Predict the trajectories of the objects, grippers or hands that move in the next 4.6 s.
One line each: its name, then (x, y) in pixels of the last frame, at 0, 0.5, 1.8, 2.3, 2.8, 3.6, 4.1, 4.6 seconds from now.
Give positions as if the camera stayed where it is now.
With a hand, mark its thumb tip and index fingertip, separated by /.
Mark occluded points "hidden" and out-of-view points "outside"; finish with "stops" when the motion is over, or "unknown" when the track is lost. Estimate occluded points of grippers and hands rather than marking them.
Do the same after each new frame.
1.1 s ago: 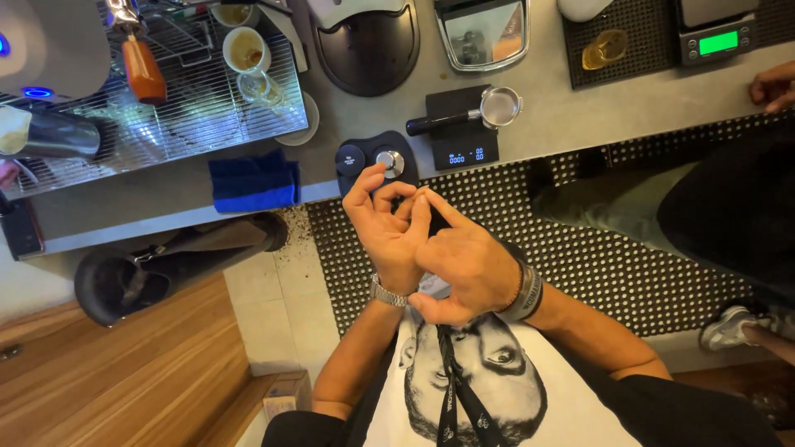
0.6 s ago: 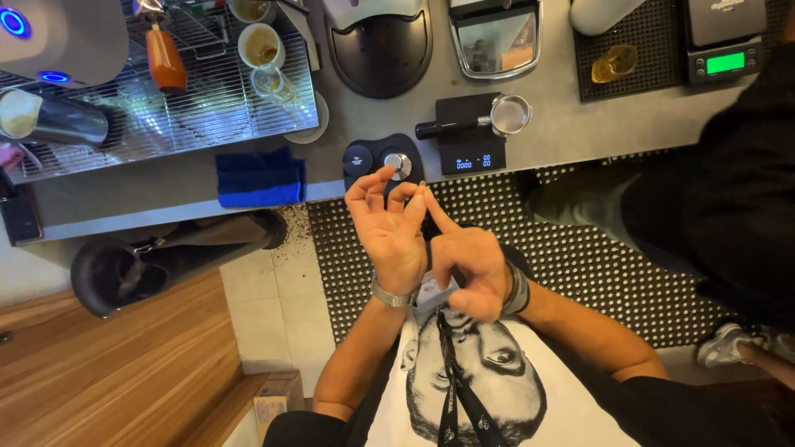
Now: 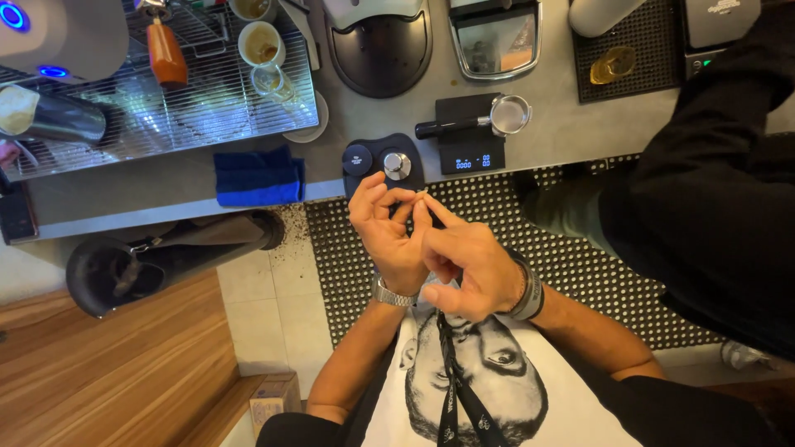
steel portafilter with black handle: (482, 120) (482, 120) (492, 122) (449, 105) (365, 69) (370, 0) stops
portafilter with black handle: hidden hidden hidden hidden hidden outside (15, 149) (27, 136)
left hand: (421, 201)/(381, 187) (416, 199)/(351, 176) (480, 136)/(453, 134) (442, 127)/(424, 112) (387, 94)/(376, 99) (388, 25)/(370, 22) (80, 176)/(65, 174) (102, 152)/(81, 138)
right hand: (417, 294)/(437, 276) (418, 315)/(430, 291) (535, 191)/(526, 217) (497, 109)/(498, 104) outside (463, 180)/(457, 167) (408, 185)/(400, 176) (316, 245)/(318, 234)

